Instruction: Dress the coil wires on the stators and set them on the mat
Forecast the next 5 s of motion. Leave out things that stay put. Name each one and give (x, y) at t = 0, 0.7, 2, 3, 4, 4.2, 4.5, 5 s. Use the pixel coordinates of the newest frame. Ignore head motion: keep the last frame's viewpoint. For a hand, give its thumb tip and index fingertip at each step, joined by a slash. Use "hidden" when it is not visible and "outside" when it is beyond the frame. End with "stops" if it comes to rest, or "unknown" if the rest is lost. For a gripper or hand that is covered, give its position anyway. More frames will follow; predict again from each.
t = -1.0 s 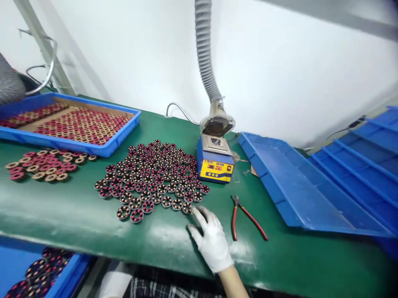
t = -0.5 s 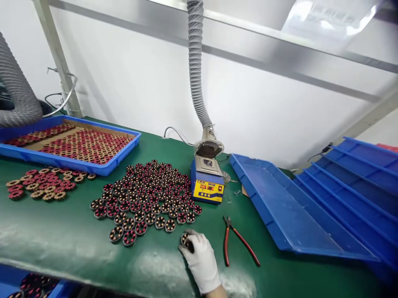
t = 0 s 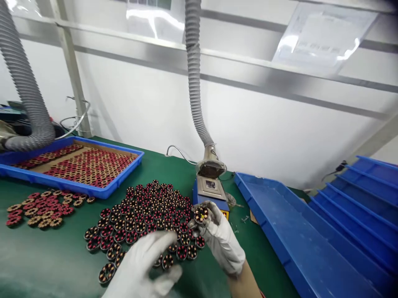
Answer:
round stator with copper coils: (201, 215) (215, 219) (206, 208) (206, 207) (207, 211) (206, 214) (210, 212) (210, 212)
left hand: (168, 274)/(166, 242) (207, 224)/(222, 214) (201, 209)/(209, 205) (190, 195)/(196, 197) (195, 210)/(207, 208) (192, 208)/(201, 208) (197, 208)/(203, 201) (196, 203)/(203, 205)
right hand: (204, 219)/(201, 206) (223, 217)/(220, 217) (213, 207)/(207, 199) (214, 208)/(206, 201) (215, 212)/(208, 201) (214, 218)/(204, 204) (221, 218)/(209, 203) (209, 216)/(214, 202)

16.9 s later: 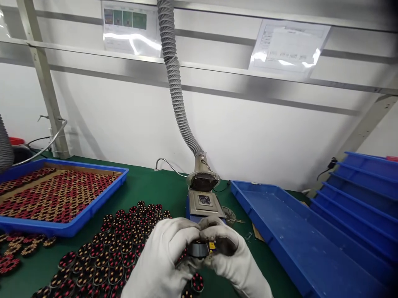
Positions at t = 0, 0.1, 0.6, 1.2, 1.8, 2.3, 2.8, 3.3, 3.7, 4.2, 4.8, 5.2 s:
round stator with copper coils: (198, 248) (197, 247) (199, 249) (190, 242) (198, 258) (192, 235) (184, 236) (186, 237) (183, 236) (191, 231) (187, 235) (183, 231)
left hand: (195, 252)/(203, 234) (192, 252)/(204, 236) (188, 260)/(203, 242) (182, 244)/(193, 239) (200, 269)/(202, 254) (188, 242)/(192, 227) (168, 230)/(179, 225) (189, 249)/(196, 225) (171, 231)/(182, 229) (169, 228)/(176, 221) (173, 235)/(179, 219) (173, 232)/(179, 218)
right hand: (205, 264)/(203, 239) (204, 263)/(204, 241) (217, 242)/(212, 227) (232, 230)/(236, 224) (204, 247)/(209, 251) (196, 234)/(192, 216) (193, 238)/(188, 220) (195, 233)/(188, 216) (192, 236)/(188, 219) (200, 231)/(193, 218) (196, 235)/(189, 219) (191, 233)/(189, 217)

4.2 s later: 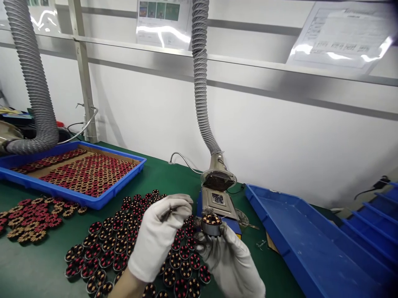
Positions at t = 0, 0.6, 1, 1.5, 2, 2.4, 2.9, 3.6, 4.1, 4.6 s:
round stator with copper coils: (211, 223) (207, 227) (204, 222) (213, 226) (209, 226) (211, 234) (215, 223) (208, 233) (202, 234) (198, 233)
left hand: (191, 217)/(199, 212) (194, 224)/(201, 211) (194, 222)/(200, 209) (205, 243)/(211, 214) (189, 221)/(197, 210) (185, 218)/(189, 219) (188, 221)/(194, 218) (201, 224)/(201, 205) (200, 218)/(200, 206) (187, 207)/(190, 207)
right hand: (221, 226)/(213, 212) (216, 229)/(208, 212) (212, 225)/(209, 210) (224, 225)/(214, 218) (221, 229)/(211, 214) (223, 235)/(215, 216) (205, 232)/(219, 214) (201, 236)/(219, 234) (200, 237)/(215, 236) (195, 240)/(208, 233)

